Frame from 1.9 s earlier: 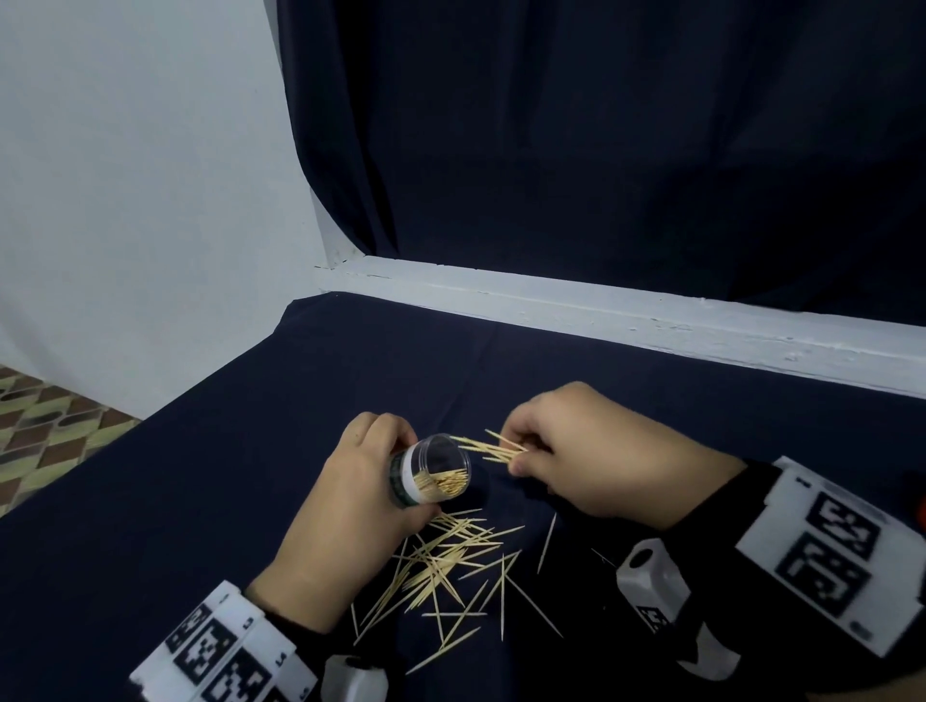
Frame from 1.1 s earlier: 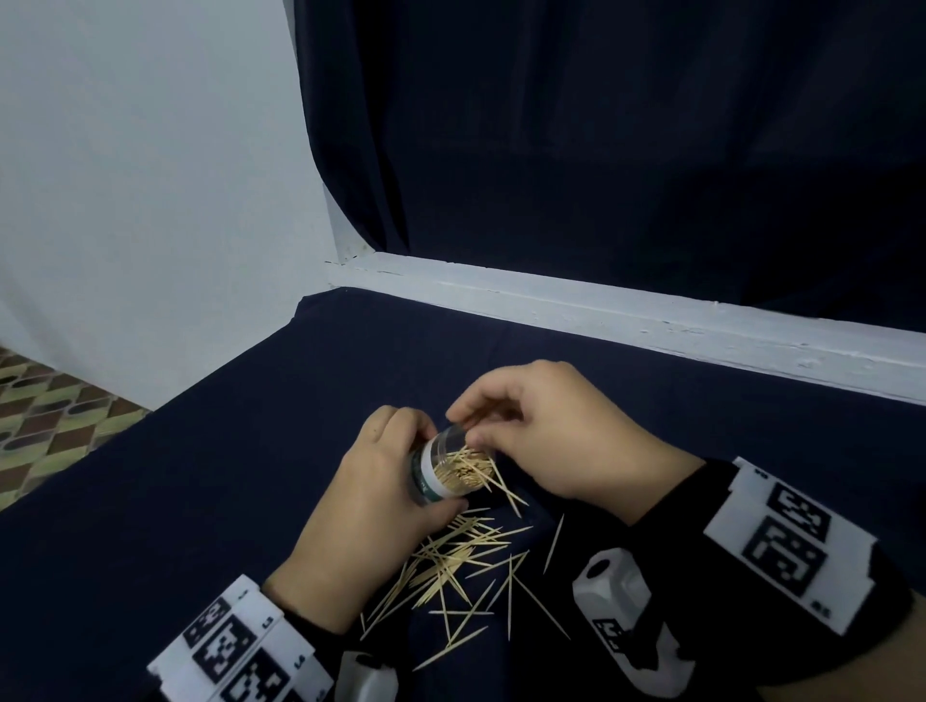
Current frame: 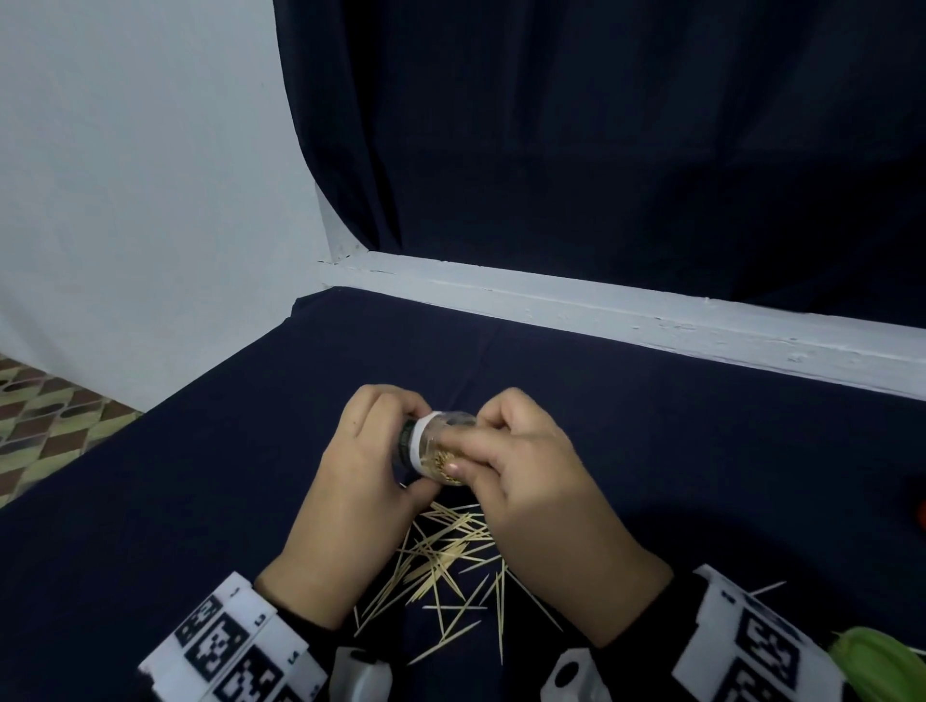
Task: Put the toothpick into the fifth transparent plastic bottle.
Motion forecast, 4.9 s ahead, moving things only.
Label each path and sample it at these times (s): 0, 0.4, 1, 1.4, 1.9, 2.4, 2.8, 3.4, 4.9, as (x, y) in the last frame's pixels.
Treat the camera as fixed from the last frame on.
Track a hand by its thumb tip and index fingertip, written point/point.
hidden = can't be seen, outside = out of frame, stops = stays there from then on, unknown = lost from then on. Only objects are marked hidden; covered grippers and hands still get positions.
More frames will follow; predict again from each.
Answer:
clear toothpick bottle with teal label: (437, 446) (439, 447) (467, 456) (439, 453) (361, 452) (366, 450) (362, 451) (365, 453) (427, 484)
bunch of toothpicks: hidden hidden hidden hidden (521, 583) (483, 578) (450, 536) (458, 531) (441, 471)
left hand: (446, 476)/(434, 431) (451, 478)/(438, 429) (477, 496)/(460, 437) (450, 492)/(428, 434) (379, 490)/(349, 434) (382, 487)/(353, 433) (382, 489)/(350, 434) (383, 486)/(352, 434) (443, 517)/(423, 456)
right hand: (445, 460)/(412, 443) (464, 462)/(444, 450) (761, 602)/(718, 551) (699, 593)/(691, 593) (534, 596)/(532, 575) (473, 608)/(511, 566) (476, 544)/(474, 543) (462, 550)/(455, 511) (454, 469)/(442, 461)

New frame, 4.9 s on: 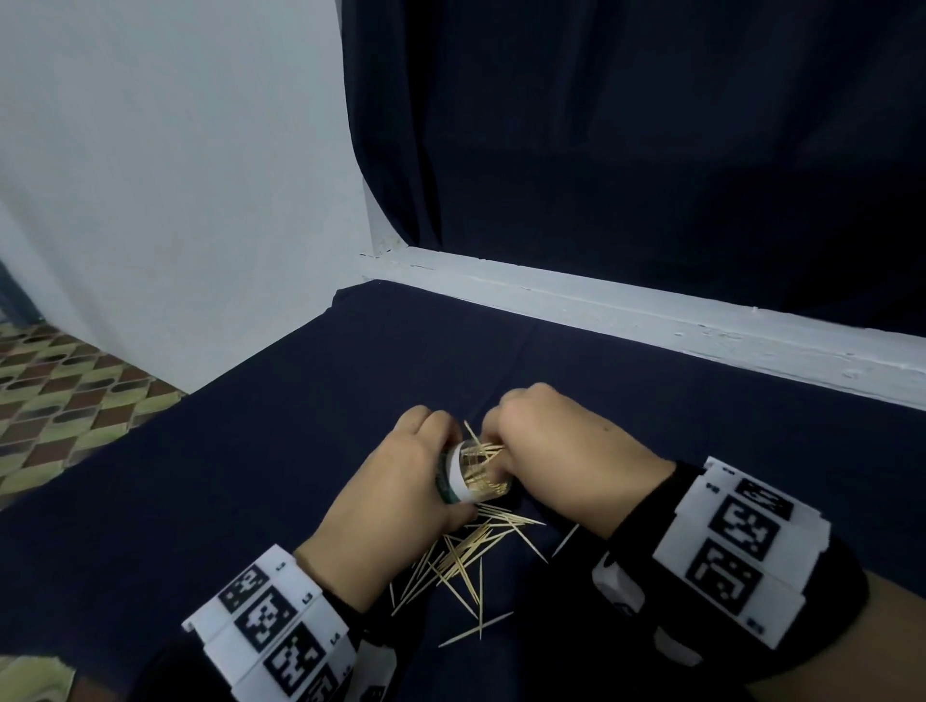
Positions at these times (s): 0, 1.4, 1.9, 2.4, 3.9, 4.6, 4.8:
clear toothpick bottle with teal label: (469, 472) (467, 444) (471, 446) (470, 442) (384, 445) stops
bunch of toothpicks: (483, 460) (485, 456) (492, 454) (490, 441) hidden hidden hidden
bunch of toothpicks: (470, 547) (470, 547) (470, 547) (470, 547) (470, 547) (452, 561) (454, 585)
left hand: (483, 505)/(466, 445) (473, 476)/(464, 427) (473, 476)/(469, 429) (474, 472)/(466, 427) (398, 480)/(370, 426) stops
right hand: (496, 459)/(485, 451) (495, 432)/(473, 427) (493, 444)/(487, 424) (484, 458)/(474, 457) (502, 583)/(478, 505) (472, 636)/(433, 528) (468, 618)/(443, 561)

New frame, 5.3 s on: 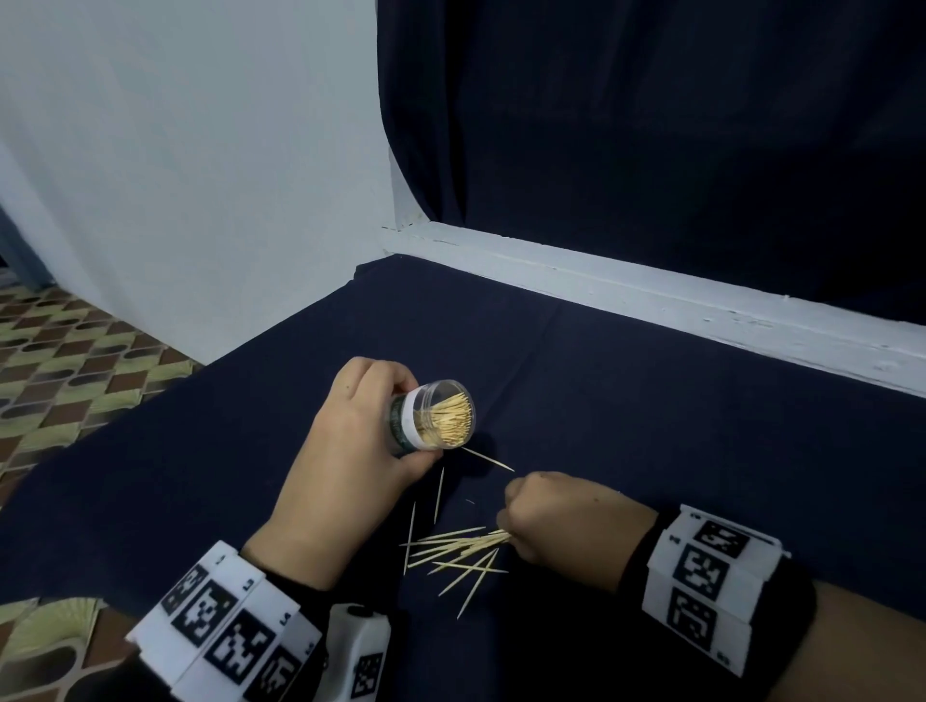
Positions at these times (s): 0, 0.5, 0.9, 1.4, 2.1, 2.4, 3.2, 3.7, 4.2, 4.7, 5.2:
clear toothpick bottle with teal label: (431, 417) (457, 426) (477, 435) (478, 435) (485, 425) (483, 421) (484, 420) (485, 419) (499, 426) (490, 421) (483, 418)
bunch of toothpicks: (477, 544) (539, 467) (515, 430) (509, 429) (509, 419) (504, 417) (503, 428) (501, 427) (508, 432) (502, 425) hidden
left hand: (439, 456)/(418, 401) (466, 461)/(451, 409) (486, 475)/(472, 416) (487, 475)/(474, 415) (506, 472)/(481, 409) (504, 469)/(481, 404) (501, 455)/(487, 402) (496, 454)/(483, 401) (516, 459)/(504, 407) (506, 452)/(494, 403) (494, 457)/(480, 397)
right hand: (515, 521)/(518, 524) (566, 480)/(579, 497) (553, 425)/(552, 443) (561, 420)/(548, 434) (520, 367)/(503, 361) (524, 421)/(524, 401) (501, 421)/(490, 406) (506, 432)/(497, 418) (515, 440)/(519, 432) (504, 436)/(488, 433) (625, 530)/(605, 447)

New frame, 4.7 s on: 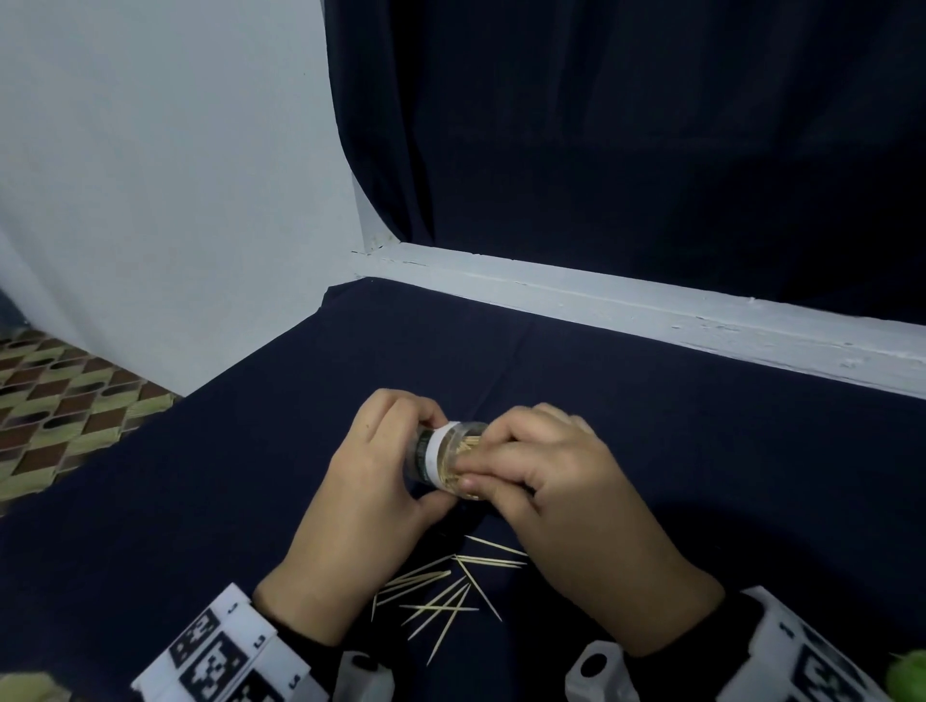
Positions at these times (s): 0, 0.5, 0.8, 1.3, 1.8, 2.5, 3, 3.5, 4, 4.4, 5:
clear toothpick bottle with teal label: (447, 457) (441, 454) (435, 451) (420, 451) (427, 454) (628, 470) (838, 537) (919, 565) outside outside outside
green bottle lid: (909, 677) (909, 677) (909, 677) (909, 677) (909, 677) (909, 677) (909, 677) (909, 677) (911, 673) outside outside
small bunch of toothpicks: hidden (581, 519) (553, 536) (486, 538) (505, 525) (654, 476) hidden hidden hidden hidden hidden
left hand: (467, 487)/(449, 439) (456, 492)/(435, 433) (452, 489)/(426, 433) (437, 486)/(407, 433) (442, 492)/(419, 436) (634, 527)/(625, 453) (845, 605)/(833, 515) (922, 635)/(919, 543) outside outside outside
right hand: (455, 477)/(442, 473) (600, 555)/(577, 467) (570, 539)/(561, 526) (483, 576)/(495, 528) (520, 535)/(531, 536) (648, 451)/(637, 428) outside outside outside/(893, 620) outside outside

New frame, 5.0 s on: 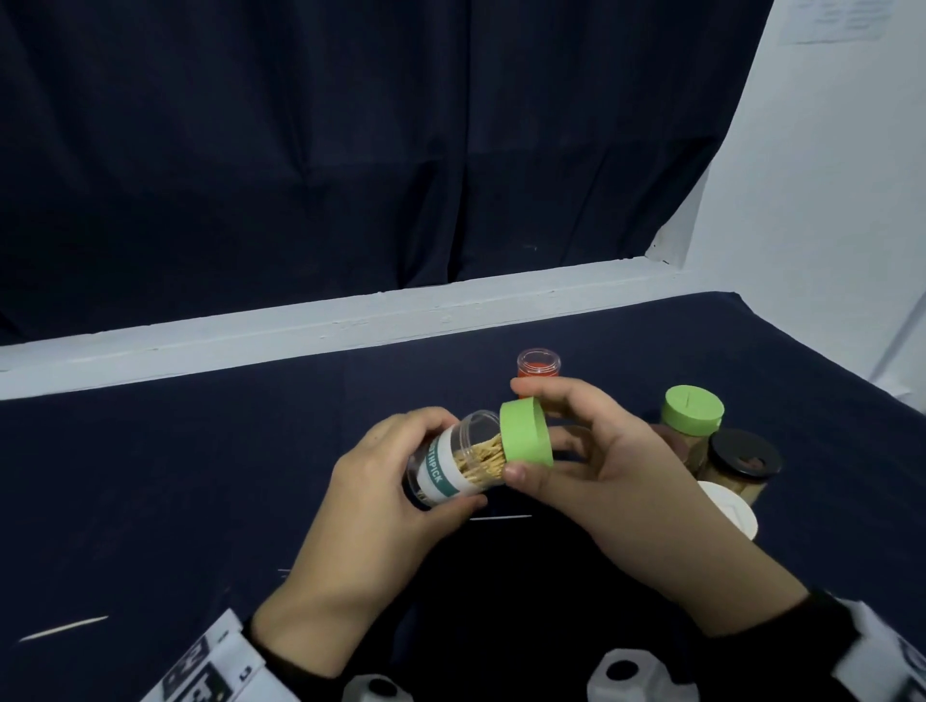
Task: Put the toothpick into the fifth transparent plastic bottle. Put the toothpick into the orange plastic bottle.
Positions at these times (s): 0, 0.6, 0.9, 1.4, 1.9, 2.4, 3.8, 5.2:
clear toothpick bottle with teal label: (457, 459) (439, 440) (452, 451) (464, 460) (492, 451) (555, 428) (587, 490) (587, 490)
green bottle lid: (525, 434) (536, 437) (517, 433) (516, 436) (535, 416) (588, 389) (597, 462) (597, 462)
orange plastic bottle: (537, 376) (537, 376) (537, 376) (537, 376) (537, 376) (537, 376) (537, 376) (431, 396)
clear plastic cap: (538, 360) (538, 360) (538, 360) (538, 360) (538, 360) (538, 360) (538, 360) (432, 363)
left hand: (484, 509)/(472, 438) (477, 482)/(449, 406) (490, 494)/(472, 412) (502, 509)/(507, 443) (531, 496)/(530, 416) (600, 490)/(563, 402) (475, 503)/(466, 467) (453, 402)/(435, 366)
right hand: (505, 480)/(507, 384) (519, 476)/(537, 391) (505, 476)/(497, 375) (522, 465)/(488, 390) (513, 427)/(514, 413) (552, 426)/(563, 391) (539, 474)/(545, 414) (479, 493)/(481, 506)

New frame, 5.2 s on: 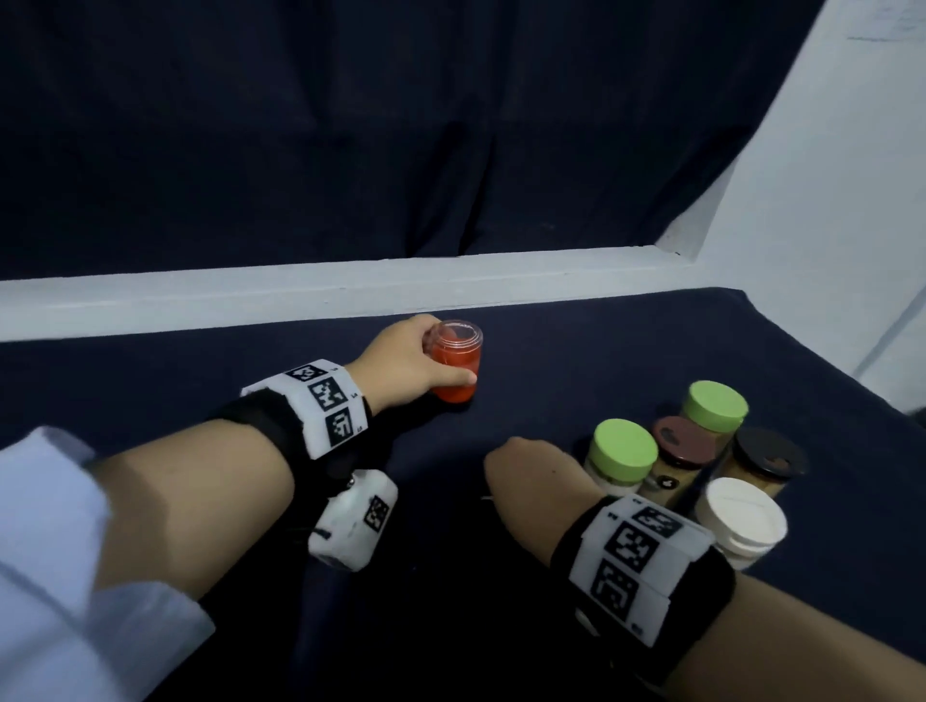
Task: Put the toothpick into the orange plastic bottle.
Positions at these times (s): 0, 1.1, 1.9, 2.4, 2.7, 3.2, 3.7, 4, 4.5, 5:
orange plastic bottle: (454, 372) outside outside outside outside outside outside outside outside outside
clear plastic cap: (456, 337) outside (119, 465) (176, 479) (205, 486) (205, 486) (205, 486) (205, 486) (205, 486) hidden
left hand: (476, 380)/(456, 341) (2, 601)/outside outside outside outside outside outside outside outside outside
right hand: (502, 473)/(501, 487) outside (115, 503)/(123, 440) (99, 567)/(117, 486) (42, 695)/(61, 577) (113, 605)/(104, 613) (52, 604)/(75, 598) (67, 645)/(95, 602) (99, 604)/(83, 603) outside

